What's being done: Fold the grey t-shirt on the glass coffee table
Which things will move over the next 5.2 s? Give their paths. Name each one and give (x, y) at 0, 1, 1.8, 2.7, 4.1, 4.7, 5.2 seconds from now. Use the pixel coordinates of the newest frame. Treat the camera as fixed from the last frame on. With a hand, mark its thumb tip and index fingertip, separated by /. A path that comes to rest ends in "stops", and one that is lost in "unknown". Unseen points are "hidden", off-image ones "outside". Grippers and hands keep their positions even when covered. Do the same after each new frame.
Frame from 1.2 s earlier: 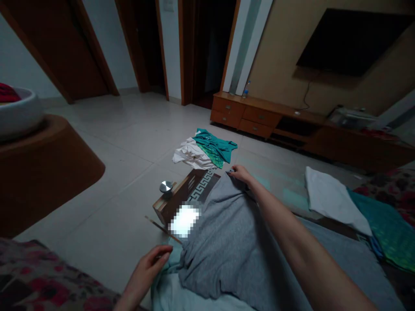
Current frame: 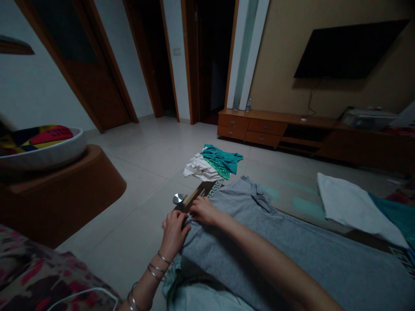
grey t-shirt: (272, 255) (274, 252) (270, 253) (273, 243) (265, 234) (278, 259) (302, 271)
left hand: (188, 225)/(188, 218) (185, 220)/(183, 220) (217, 209)/(220, 202) (234, 208)/(234, 198) (231, 206)/(230, 196) (224, 201)/(223, 193) (219, 202)/(222, 196)
right hand: (193, 219)/(191, 215) (219, 190)/(218, 190) (261, 197)/(267, 189) (255, 176)/(253, 175) (246, 168)/(247, 163) (247, 168)/(246, 166) (256, 260)/(253, 257)

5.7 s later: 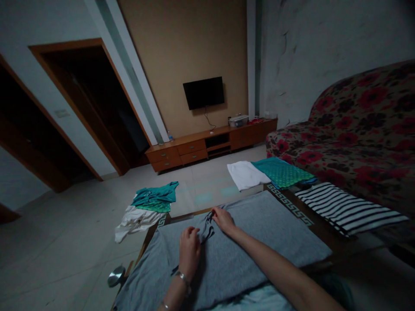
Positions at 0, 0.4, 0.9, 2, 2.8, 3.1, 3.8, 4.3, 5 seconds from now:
grey t-shirt: (230, 251) (232, 247) (233, 246) (238, 244) (237, 245) (238, 246) (237, 251) (234, 255) (230, 257)
left hand: (194, 241)/(199, 231) (204, 226)/(206, 226) (211, 227)/(213, 226) (207, 208)/(209, 211) (215, 225)/(216, 223) (212, 222)/(214, 221) (176, 273)/(171, 258) (166, 256)/(167, 251) (168, 252)/(170, 245)
right hand: (214, 217)/(211, 213) (213, 213)/(213, 213) (215, 212)/(214, 212) (216, 212)/(215, 211) (218, 211)/(215, 208) (218, 214)/(214, 215) (206, 224)/(203, 225) (179, 257)/(174, 253) (176, 254)/(168, 255)

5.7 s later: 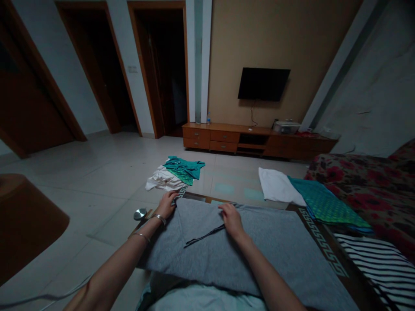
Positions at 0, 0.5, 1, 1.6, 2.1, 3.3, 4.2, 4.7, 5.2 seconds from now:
grey t-shirt: (243, 248) (239, 245) (240, 248) (240, 250) (237, 249) (225, 243) (234, 235) (236, 236) (235, 247)
left hand: (174, 205)/(179, 197) (172, 204)/(175, 204) (171, 204)/(175, 203) (170, 204)/(173, 204) (168, 203)/(173, 202) (195, 210)/(195, 201) (229, 221)/(230, 210) (228, 219)/(228, 207) (225, 222)/(223, 210)
right hand: (223, 214)/(216, 209) (231, 206)/(227, 207) (188, 243)/(188, 240) (184, 247)/(185, 244) (189, 248)/(188, 244) (233, 211)/(228, 208) (240, 203)/(239, 202) (268, 211)/(265, 205) unknown

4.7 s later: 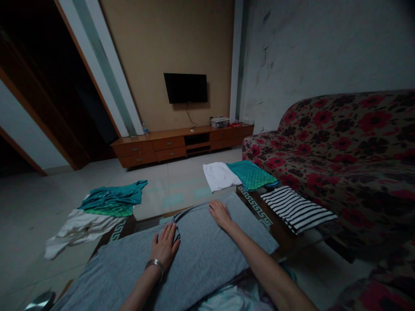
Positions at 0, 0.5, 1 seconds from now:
grey t-shirt: (188, 252) (186, 267) (189, 264)
left hand: (176, 239)/(175, 225) (170, 246)/(167, 233) outside

